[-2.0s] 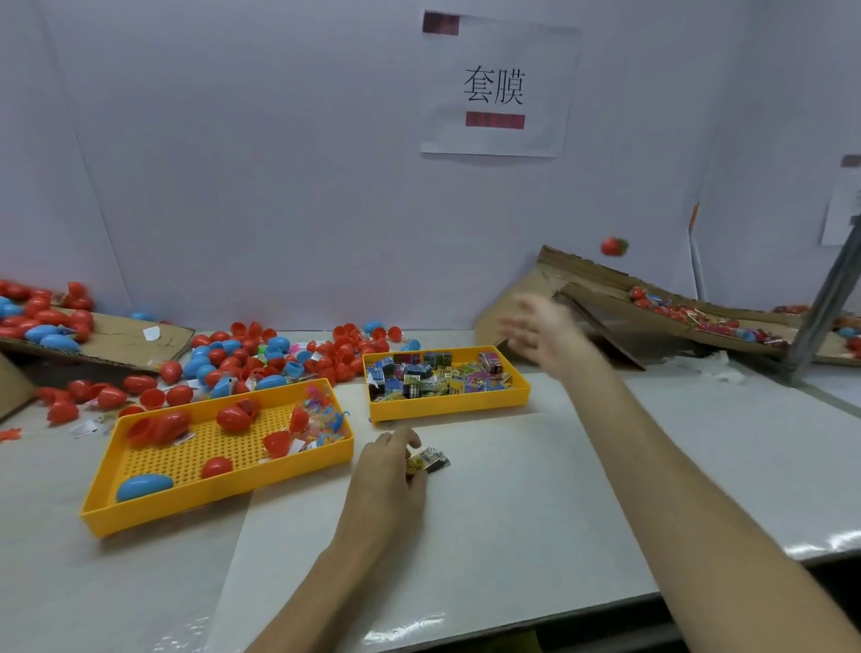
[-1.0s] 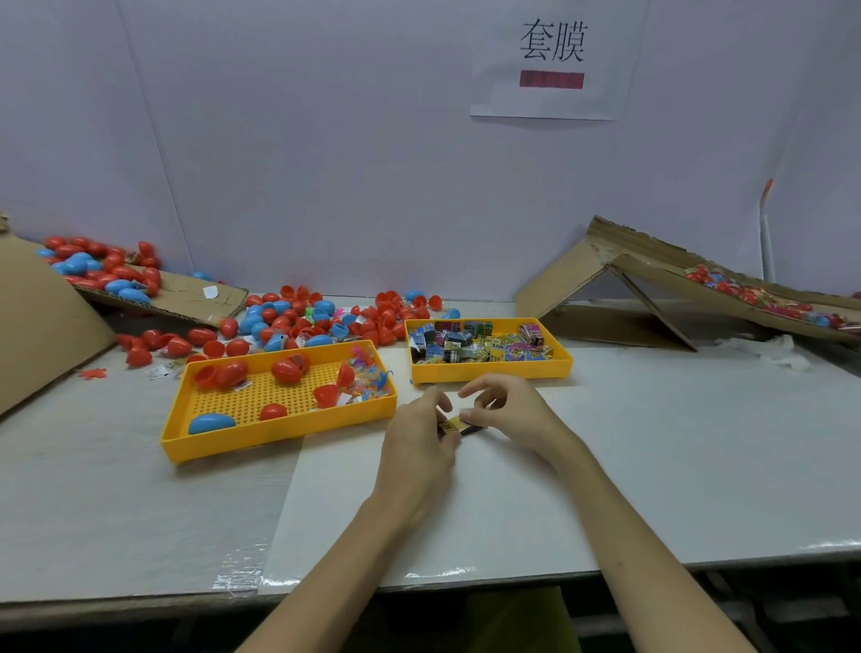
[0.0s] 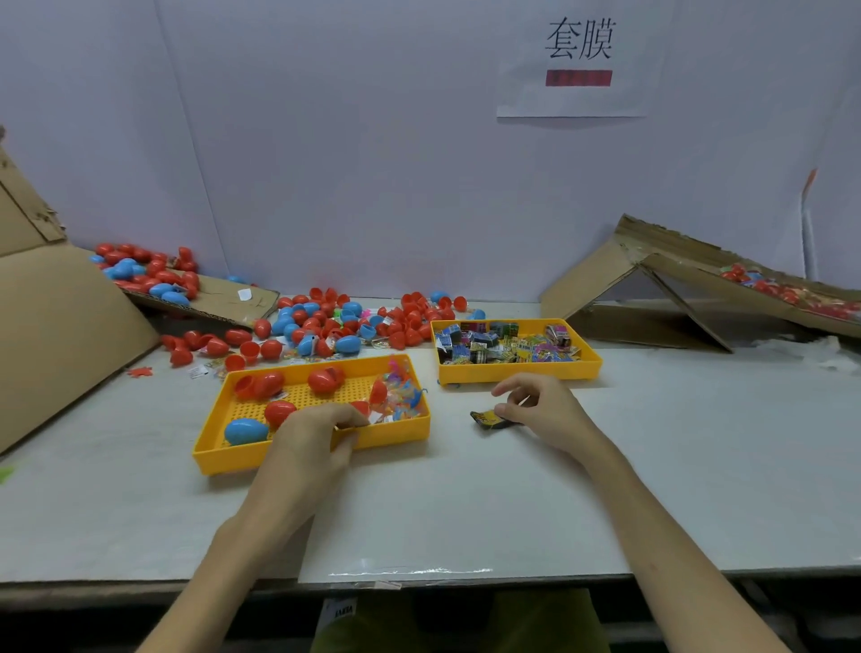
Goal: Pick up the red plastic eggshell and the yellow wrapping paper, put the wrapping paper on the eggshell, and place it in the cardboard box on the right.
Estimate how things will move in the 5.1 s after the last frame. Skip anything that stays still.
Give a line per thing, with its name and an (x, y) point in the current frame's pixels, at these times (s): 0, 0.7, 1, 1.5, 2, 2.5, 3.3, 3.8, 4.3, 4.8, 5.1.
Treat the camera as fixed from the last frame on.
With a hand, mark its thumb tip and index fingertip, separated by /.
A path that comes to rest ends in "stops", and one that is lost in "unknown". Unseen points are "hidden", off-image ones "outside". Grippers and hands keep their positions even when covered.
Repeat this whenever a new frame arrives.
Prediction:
yellow perforated egg tray: (313, 411) (309, 441) stops
red plastic egg: (280, 412) (308, 429) (371, 445) (494, 475) (490, 470) (508, 492) (464, 469) (458, 466) stops
yellow wrapper sleeve: (491, 417) (493, 416) (490, 433) (512, 474) (531, 446) (532, 447) (513, 464) (504, 459) (513, 461) stops
small stack of wrapper sleeves: (490, 421) (489, 421) (484, 436) (516, 484) (515, 480) (496, 462) stops
left hand: (352, 434)/(367, 421) (331, 420)/(332, 411) (420, 385)/(427, 430) (518, 483)/(503, 476) (522, 478)/(501, 465) (530, 481)/(525, 488) (511, 476)/(490, 476) (513, 469)/(483, 467) (495, 457)/(473, 467) stops
right hand: (491, 405)/(491, 396) (495, 402)/(497, 391) (492, 416)/(490, 403) (515, 463)/(516, 446) (550, 438)/(552, 425) (545, 436)/(549, 423) (529, 442)/(531, 430) (508, 456)/(506, 466) (531, 448)/(521, 446) (519, 457)/(521, 442) (523, 459)/(531, 443)

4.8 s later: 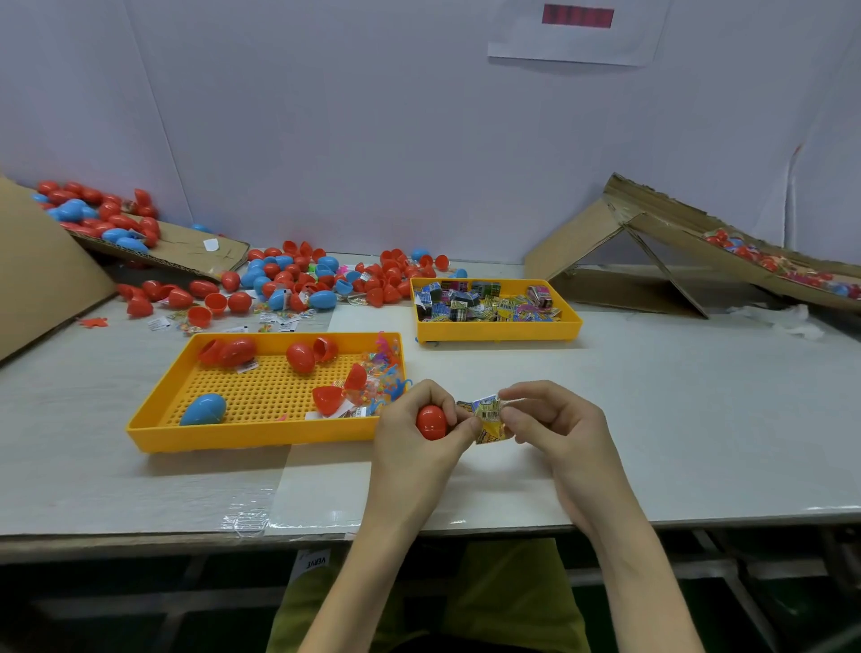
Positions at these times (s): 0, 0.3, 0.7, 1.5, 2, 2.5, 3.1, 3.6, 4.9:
red plastic egg: (432, 421) (432, 422) (435, 423) (457, 390) (465, 396) (472, 403) (480, 415) (482, 416) (492, 424)
yellow wrapper sleeve: (488, 419) (490, 415) (488, 421) (502, 395) (502, 397) (499, 408) stops
left hand: (475, 421)/(455, 424) (472, 416)/(454, 422) (471, 422)/(460, 424) (454, 379)/(458, 376) (472, 389)/(470, 378) (492, 398)/(488, 384) (507, 423)/(505, 393) (505, 426)/(503, 394) (505, 438)/(501, 404)
right hand: (496, 412)/(499, 396) (500, 413)/(509, 397) (495, 430)/(497, 392) (520, 413)/(521, 372) (531, 405)/(519, 369) (526, 404)/(513, 374) (510, 412)/(507, 400) (509, 411)/(508, 402) (507, 406)/(516, 396)

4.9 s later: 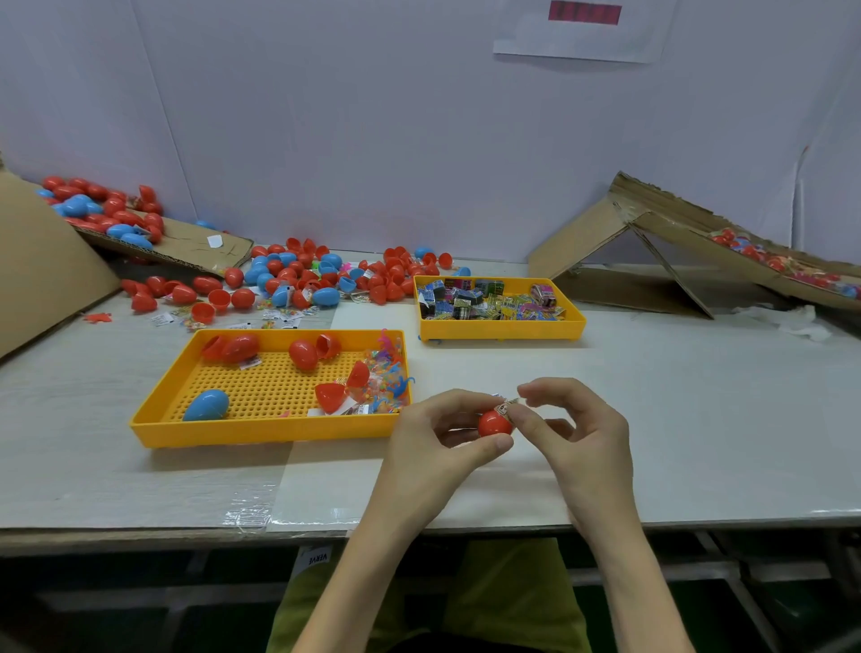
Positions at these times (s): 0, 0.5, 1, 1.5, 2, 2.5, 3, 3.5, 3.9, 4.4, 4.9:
red plastic egg: (495, 423) (475, 396) (495, 394) (494, 398) (498, 396) (498, 396) (500, 397) (495, 401) (497, 402) (495, 400) (482, 407)
yellow wrapper sleeve: (504, 408) (482, 380) (497, 377) (496, 385) (497, 382) (498, 382) (500, 382) (489, 385) (494, 387) (493, 392) (476, 393)
left hand: (508, 437)/(504, 403) (486, 402)/(477, 376) (503, 403)/(493, 374) (506, 402)/(495, 379) (493, 396)/(497, 390) (481, 395)/(503, 393) (486, 397)/(510, 395) (476, 394)/(501, 394) (481, 395)/(509, 400) (483, 403)/(505, 393) (470, 397)/(491, 389)
right hand: (510, 405)/(519, 394) (479, 423)/(496, 381) (492, 421)/(515, 368) (497, 422)/(506, 391) (500, 420)/(513, 379) (497, 417)/(510, 373) (503, 419)/(517, 374) (497, 423)/(507, 380) (503, 424)/(510, 392) (505, 424)/(506, 397) (486, 426)/(491, 391)

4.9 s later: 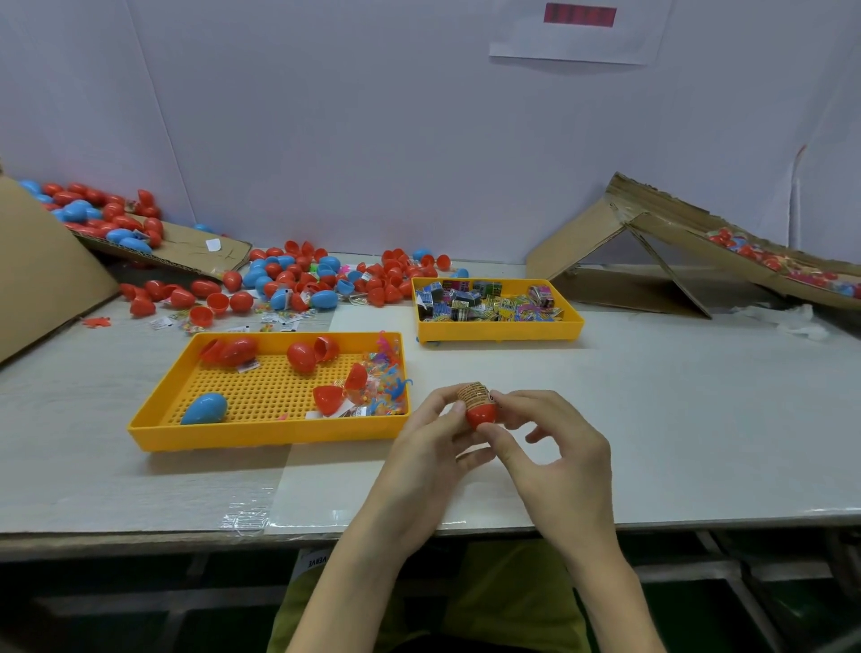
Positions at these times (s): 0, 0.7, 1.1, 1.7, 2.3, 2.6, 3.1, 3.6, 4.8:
red plastic egg: (479, 408) (484, 413) (493, 417) (495, 417) (477, 403) (483, 401) (489, 408) (477, 411) (501, 417)
yellow wrapper sleeve: (474, 394) (483, 398) (491, 401) (497, 406) (474, 394) (483, 393) (486, 400) (476, 403) (496, 416)
left hand: (467, 398)/(488, 391) (480, 397)/(501, 382) (498, 397)/(507, 385) (508, 428)/(506, 393) (495, 410)/(480, 380) (486, 411)/(491, 367) (470, 393)/(489, 378) (464, 395)/(482, 386) (495, 413)/(510, 382)
right hand: (483, 427)/(488, 393) (503, 420)/(498, 405) (503, 419)/(505, 419) (510, 420)/(511, 423) (509, 414)/(513, 413) (487, 421)/(496, 391) (493, 429)/(500, 396) (478, 430)/(488, 393) (510, 414)/(501, 374)

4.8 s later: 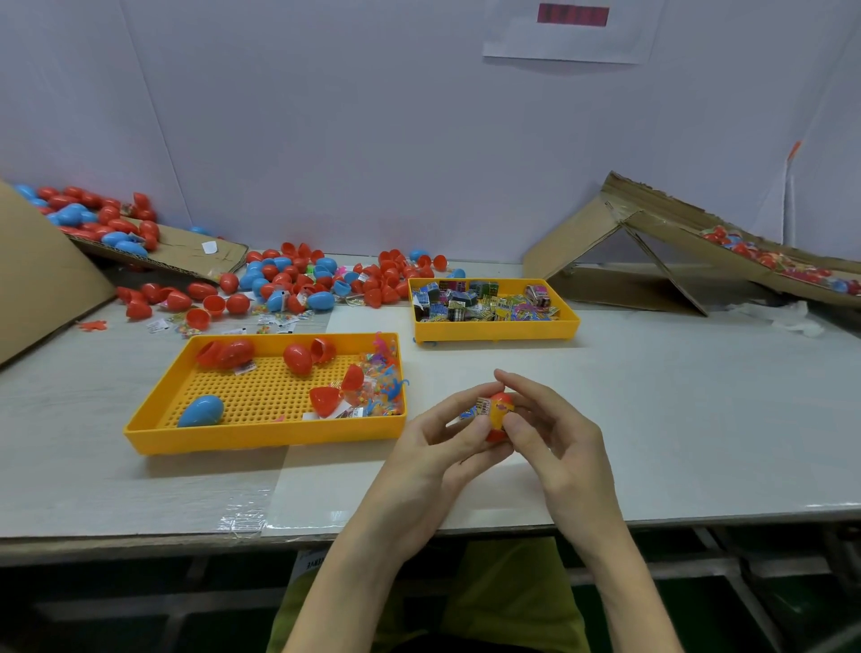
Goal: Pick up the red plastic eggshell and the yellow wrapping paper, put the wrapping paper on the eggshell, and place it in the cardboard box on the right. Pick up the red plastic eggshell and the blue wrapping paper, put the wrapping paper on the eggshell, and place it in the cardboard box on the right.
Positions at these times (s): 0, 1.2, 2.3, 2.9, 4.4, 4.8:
red plastic egg: (496, 416) (494, 410) (598, 195) (468, 271) (468, 271) hidden
yellow wrapper sleeve: (491, 415) (494, 410) (601, 192) (465, 271) (465, 271) hidden
left hand: (491, 412)/(506, 382) (485, 412)/(483, 384) (473, 425)/(480, 380) (477, 421)/(478, 383) (484, 425)/(488, 398) unknown
right hand: (506, 413)/(497, 373) (506, 412)/(502, 388) (619, 205)/(599, 208) (470, 394)/(473, 379) (469, 257)/(469, 254) unknown

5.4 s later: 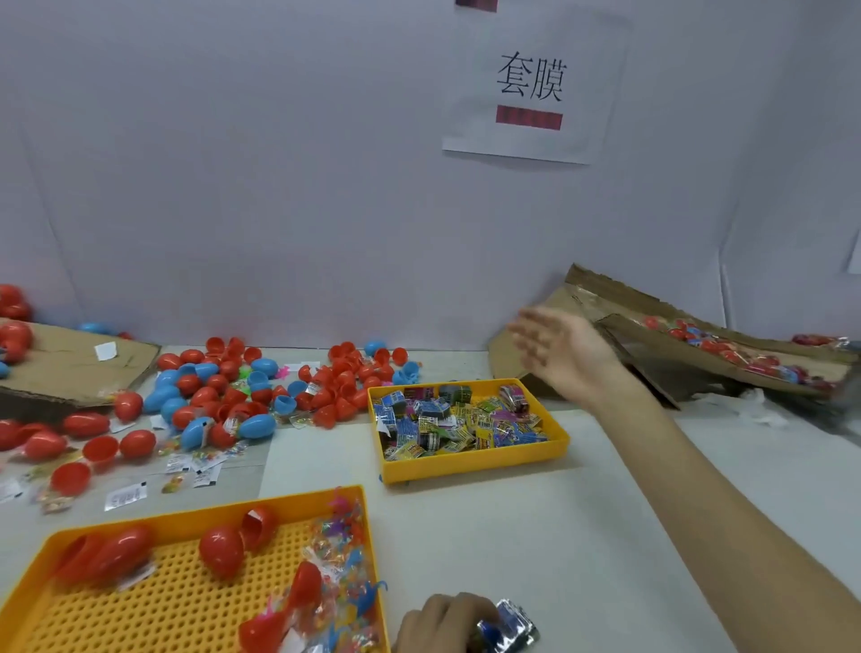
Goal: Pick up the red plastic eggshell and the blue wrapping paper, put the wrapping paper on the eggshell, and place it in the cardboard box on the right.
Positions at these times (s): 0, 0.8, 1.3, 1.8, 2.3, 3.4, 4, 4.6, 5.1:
blue wrapper sleeve: hidden (499, 637) (504, 627) (527, 628) outside (521, 651) outside (515, 630) (518, 629)
red plastic egg: (121, 555) (121, 555) (121, 555) (121, 555) (121, 555) (121, 555) (121, 555) (141, 542) (210, 521)

